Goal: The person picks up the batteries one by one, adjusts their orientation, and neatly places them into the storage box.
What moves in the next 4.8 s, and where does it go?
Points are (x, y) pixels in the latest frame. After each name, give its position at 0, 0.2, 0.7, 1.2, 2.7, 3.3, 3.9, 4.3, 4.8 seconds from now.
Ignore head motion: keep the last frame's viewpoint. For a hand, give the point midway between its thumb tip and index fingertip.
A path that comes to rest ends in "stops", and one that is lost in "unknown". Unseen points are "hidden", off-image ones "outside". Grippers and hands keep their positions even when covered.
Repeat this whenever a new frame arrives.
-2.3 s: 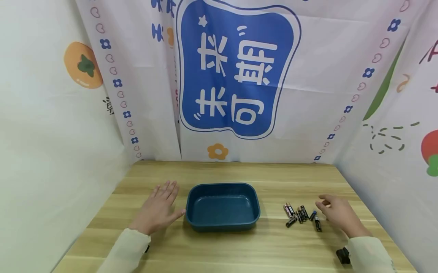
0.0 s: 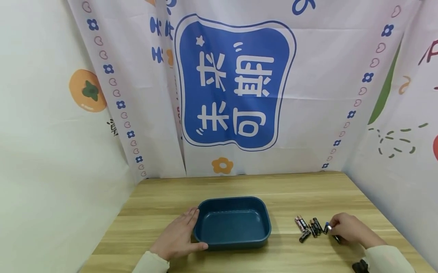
black battery with silver end: hidden (330, 230) (322, 216) (310, 208) (257, 206) (242, 211) (229, 214) (220, 217) (214, 220)

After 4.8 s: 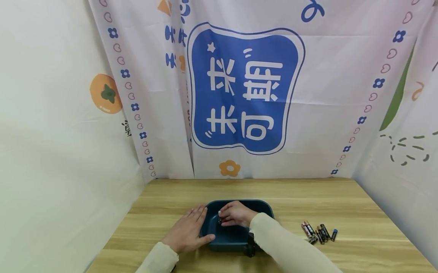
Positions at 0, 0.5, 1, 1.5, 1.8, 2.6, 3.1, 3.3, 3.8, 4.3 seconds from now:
black battery with silver end: (220, 220) (214, 223) (212, 225) (210, 225) (211, 225) stops
right hand: (212, 213) (207, 217) (205, 221) (205, 221) (205, 221) (219, 222) (232, 219) (236, 218) (248, 217) (262, 215)

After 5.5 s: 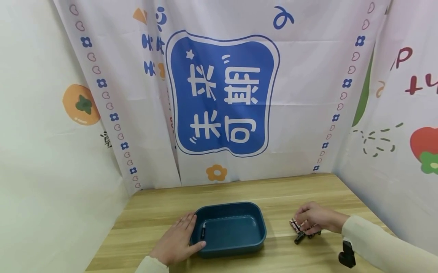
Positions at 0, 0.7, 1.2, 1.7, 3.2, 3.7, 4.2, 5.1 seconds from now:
black battery with blue end: (319, 228) (319, 228) (319, 228) (319, 228) (323, 231) (326, 230) (323, 227) (307, 217)
right hand: (289, 218) (314, 219) (324, 226) (319, 223) (314, 227) (314, 224) (312, 220) (295, 210)

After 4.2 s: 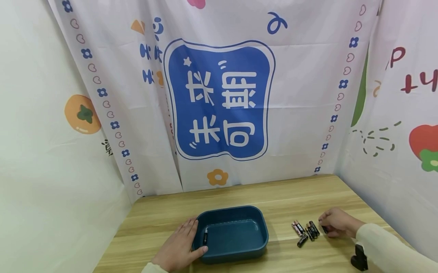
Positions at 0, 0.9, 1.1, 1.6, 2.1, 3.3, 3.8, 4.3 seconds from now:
black battery with blue end: (324, 229) (308, 218) (300, 217) (284, 215) (269, 218) (242, 225) (233, 227) (224, 230)
right hand: (314, 222) (296, 212) (288, 210) (272, 208) (258, 211) (232, 218) (223, 220) (217, 224)

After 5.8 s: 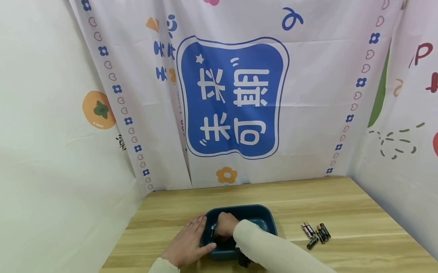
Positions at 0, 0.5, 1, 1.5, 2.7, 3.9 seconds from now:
right hand: (209, 233) (212, 229) (209, 229) (213, 228) (234, 215) (295, 213)

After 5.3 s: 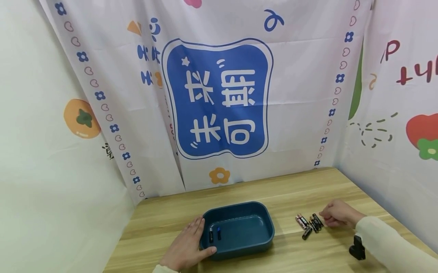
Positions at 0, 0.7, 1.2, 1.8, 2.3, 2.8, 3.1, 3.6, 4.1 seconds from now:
black battery with white lettering: (318, 220) (317, 222) (317, 221) (319, 221) (321, 220) (317, 214) (310, 208) (300, 204) (288, 203)
right hand: (315, 215) (307, 216) (307, 217) (310, 217) (310, 216) (307, 210) (302, 204) (291, 200) (279, 197)

